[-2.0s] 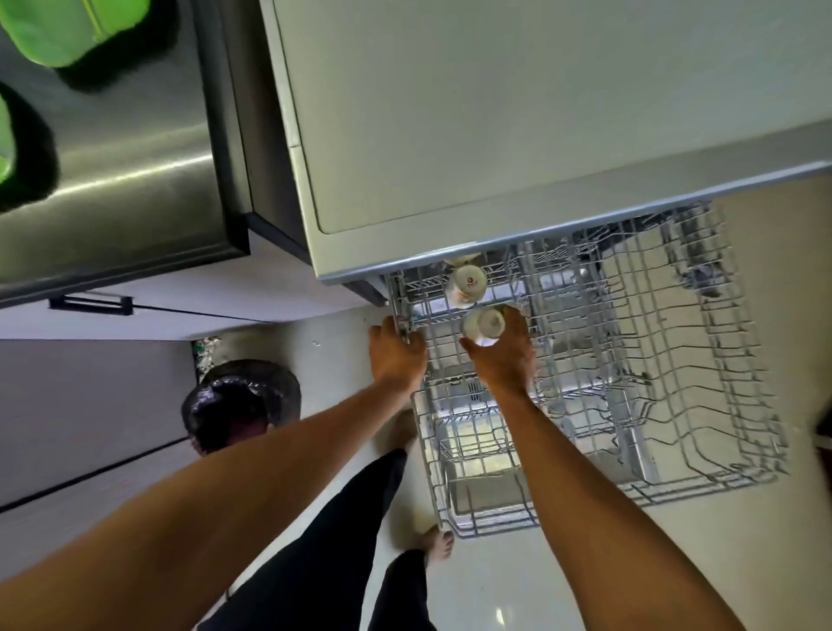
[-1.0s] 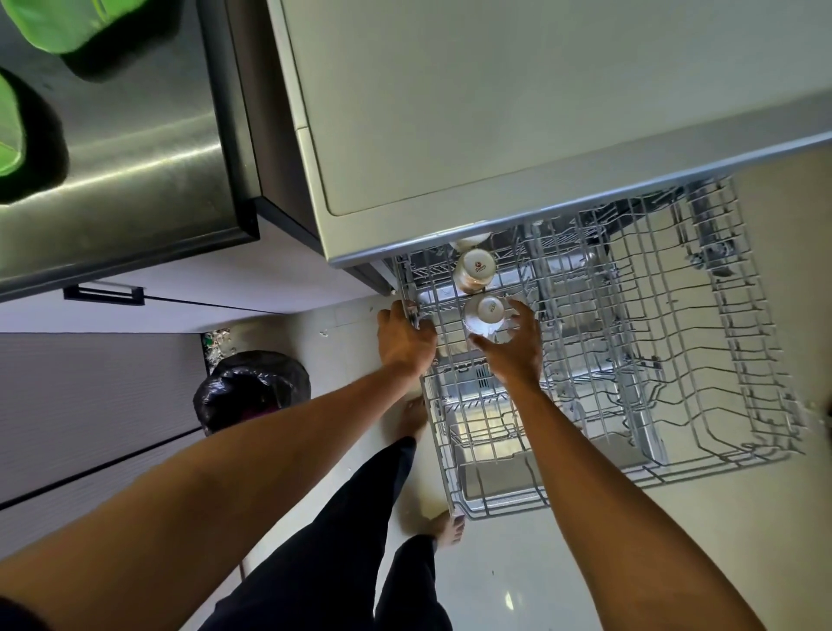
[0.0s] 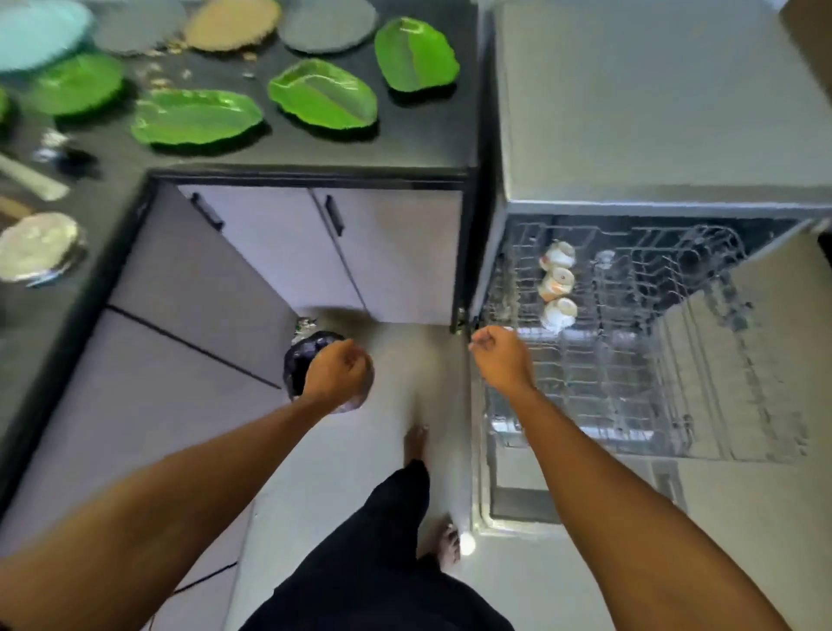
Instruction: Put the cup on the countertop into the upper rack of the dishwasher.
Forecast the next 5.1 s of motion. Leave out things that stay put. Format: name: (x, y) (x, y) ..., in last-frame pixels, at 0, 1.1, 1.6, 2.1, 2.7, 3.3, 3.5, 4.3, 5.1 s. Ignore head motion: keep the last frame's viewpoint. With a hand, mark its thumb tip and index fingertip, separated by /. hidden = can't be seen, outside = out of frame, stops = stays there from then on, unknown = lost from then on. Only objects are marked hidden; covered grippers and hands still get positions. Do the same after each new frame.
small white cup: hidden outside outside (151, 337) (546, 357) (575, 334) (568, 340) stops
left hand: (360, 359)/(363, 363) outside outside (101, 416)/(109, 412) (470, 383)/(473, 386) (528, 307)/(509, 291) (521, 308)/(512, 290) (514, 312)/(514, 295) (514, 316)/(502, 302)
right hand: (473, 350)/(470, 345) outside outside (137, 373)/(139, 322) (519, 371)/(548, 343) (554, 335)/(587, 324) (548, 341)/(580, 328) (542, 346)/(580, 324) (573, 347)/(589, 361)

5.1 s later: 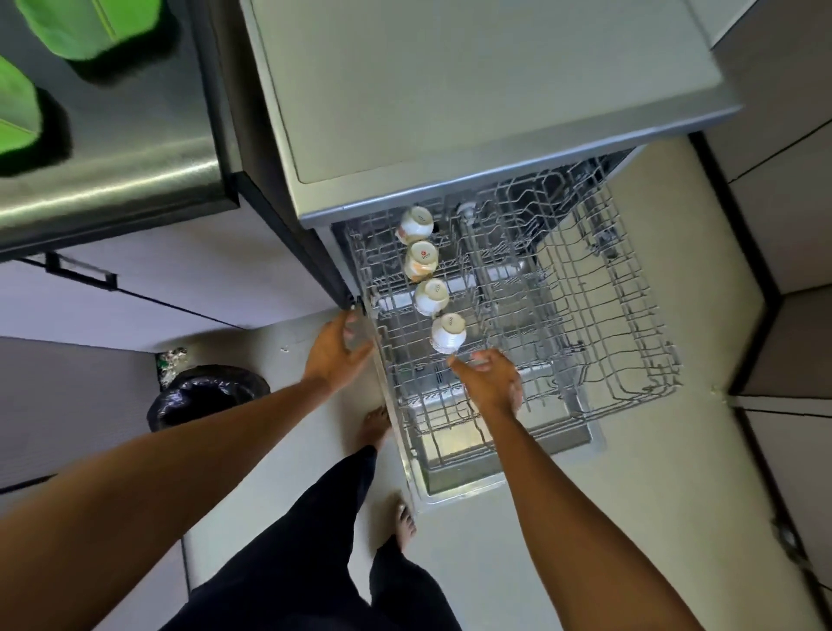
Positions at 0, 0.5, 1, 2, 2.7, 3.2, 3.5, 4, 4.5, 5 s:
small white cup: outside outside outside outside outside outside (59, 566) (450, 411) (471, 372) (453, 368)
left hand: (374, 338)/(358, 319) (136, 505)/(137, 489) outside outside outside outside outside (324, 467)/(321, 452) (403, 352)/(374, 337) (393, 358)/(390, 343)
right hand: (447, 355)/(470, 359) (267, 431)/(301, 425) outside outside outside outside (65, 593)/(61, 529) (426, 424)/(460, 384) (447, 380)/(487, 358) (433, 381)/(466, 355)

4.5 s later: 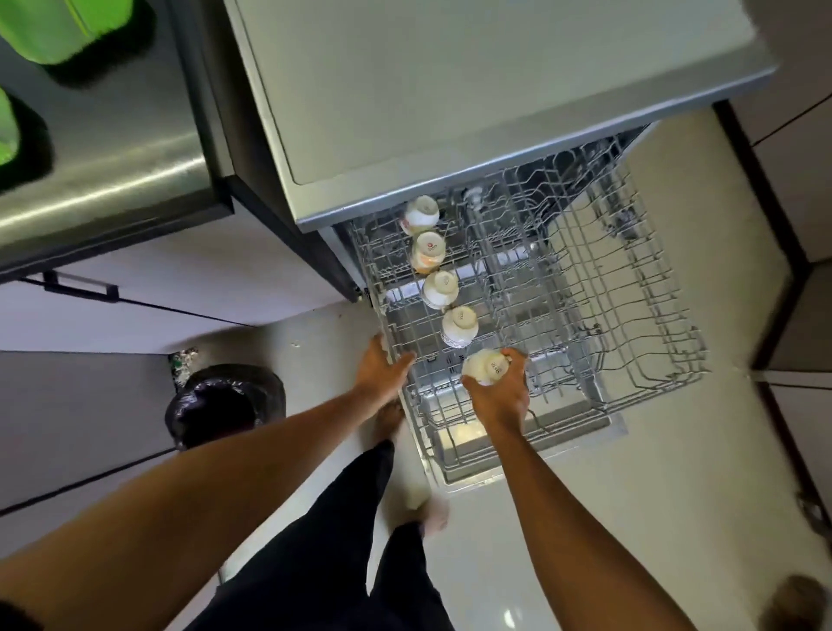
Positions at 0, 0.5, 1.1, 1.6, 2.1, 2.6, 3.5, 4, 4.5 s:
small white cup: (485, 368) (466, 363) (463, 365) (465, 367) (461, 367) (468, 372) stops
left hand: (414, 350)/(384, 335) (404, 356)/(400, 341) (405, 359)/(399, 342) (410, 354)/(403, 340) (401, 339)/(390, 320) (401, 342)/(392, 325) (273, 440)/(279, 434) outside outside
right hand: (460, 377)/(501, 353) (446, 377)/(479, 349) (444, 382)/(473, 345) (446, 380)/(474, 350) (443, 387)/(470, 348) (445, 388)/(488, 348) (378, 424)/(383, 413) outside outside

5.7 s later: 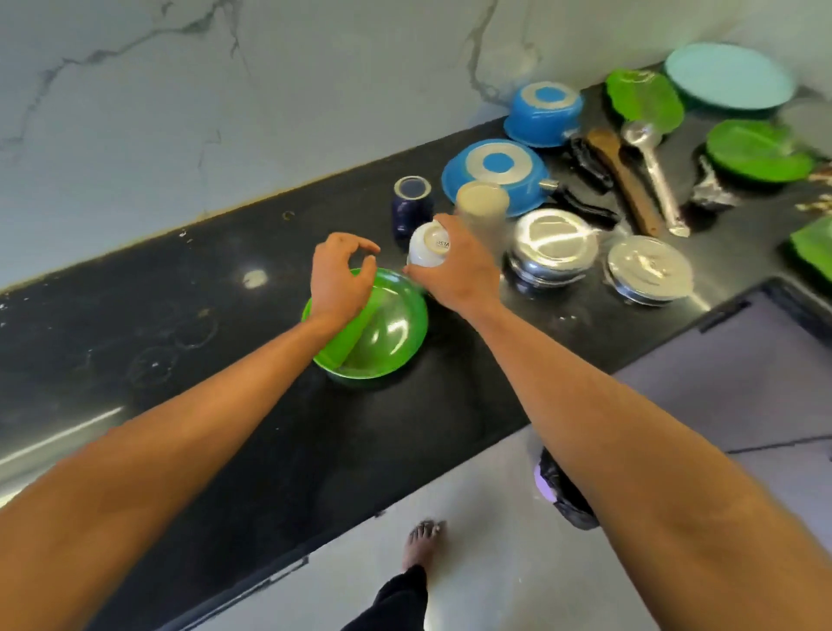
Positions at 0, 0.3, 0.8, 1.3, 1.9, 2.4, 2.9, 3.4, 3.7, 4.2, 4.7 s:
small white cup: (430, 245) (627, 395) outside outside outside outside outside outside outside stops
left hand: (369, 259)/(376, 254) (533, 387)/(542, 384) outside outside outside outside outside outside outside outside (804, 627)/(785, 611)
right hand: (405, 267)/(439, 219) (585, 407)/(638, 361) outside outside outside outside outside outside outside outside outside

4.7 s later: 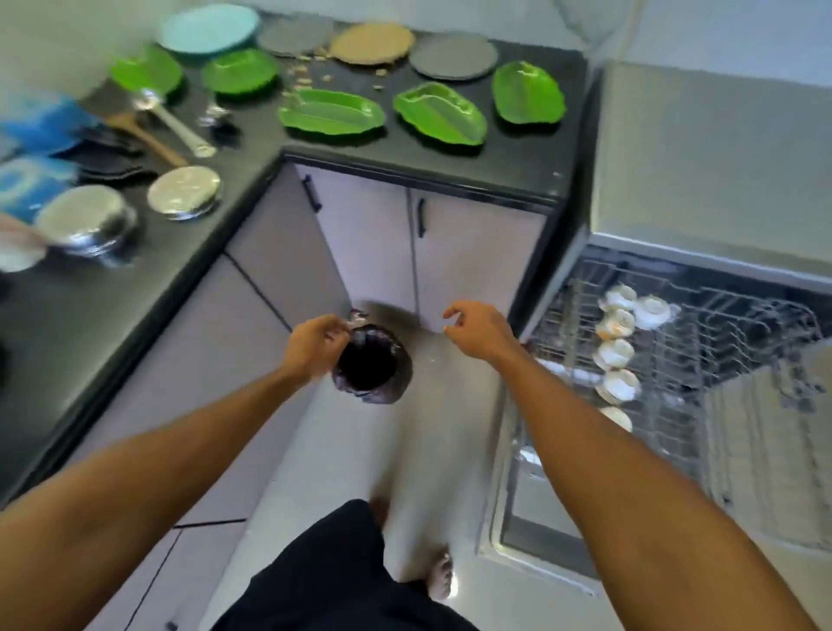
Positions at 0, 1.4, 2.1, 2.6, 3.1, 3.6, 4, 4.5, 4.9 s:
cream mug with red flowers: (18, 245) outside outside (267, 291) (610, 376) (689, 328) (674, 312) (653, 323) (650, 326)
left hand: (348, 337)/(349, 337) outside (26, 301)/(23, 296) (229, 349)/(234, 355) (445, 400)/(448, 399) (588, 304)/(561, 294) (575, 304)/(564, 288) (579, 306)/(567, 290) (582, 307)/(568, 291)
right hand: (449, 331)/(444, 321) outside outside (274, 318)/(308, 257) (575, 393)/(628, 352) (656, 339)/(704, 326) (646, 325)/(685, 312) (632, 337)/(667, 316) (629, 345)/(663, 318)

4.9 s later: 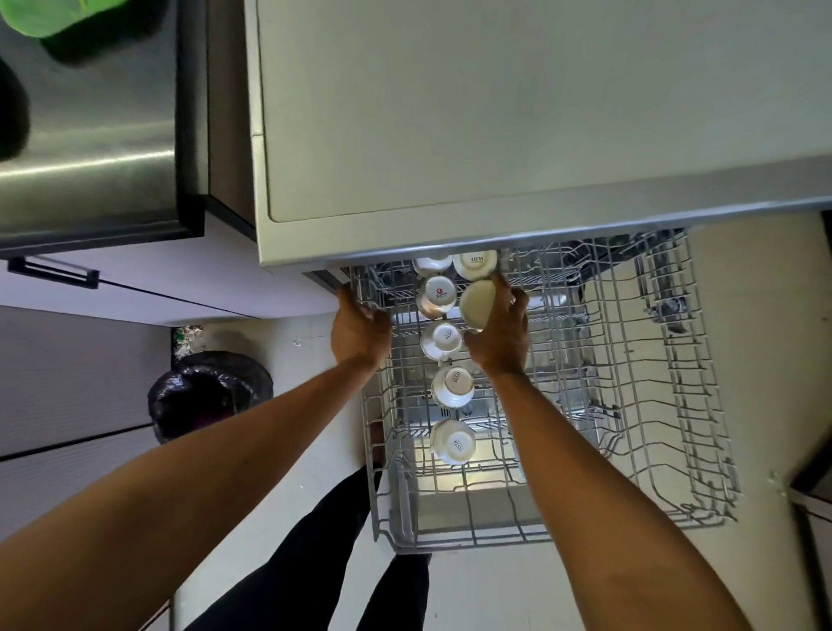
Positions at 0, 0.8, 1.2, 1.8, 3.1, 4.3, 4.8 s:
dark blue cup: outside outside outside outside outside outside (303, 576)
left hand: (380, 311)/(357, 290) (373, 335)/(364, 334) (264, 400)/(272, 395) outside outside outside (161, 615)/(181, 598)
right hand: (464, 331)/(498, 278) (476, 365)/(486, 354) (378, 403)/(386, 381) outside outside outside outside/(270, 608)

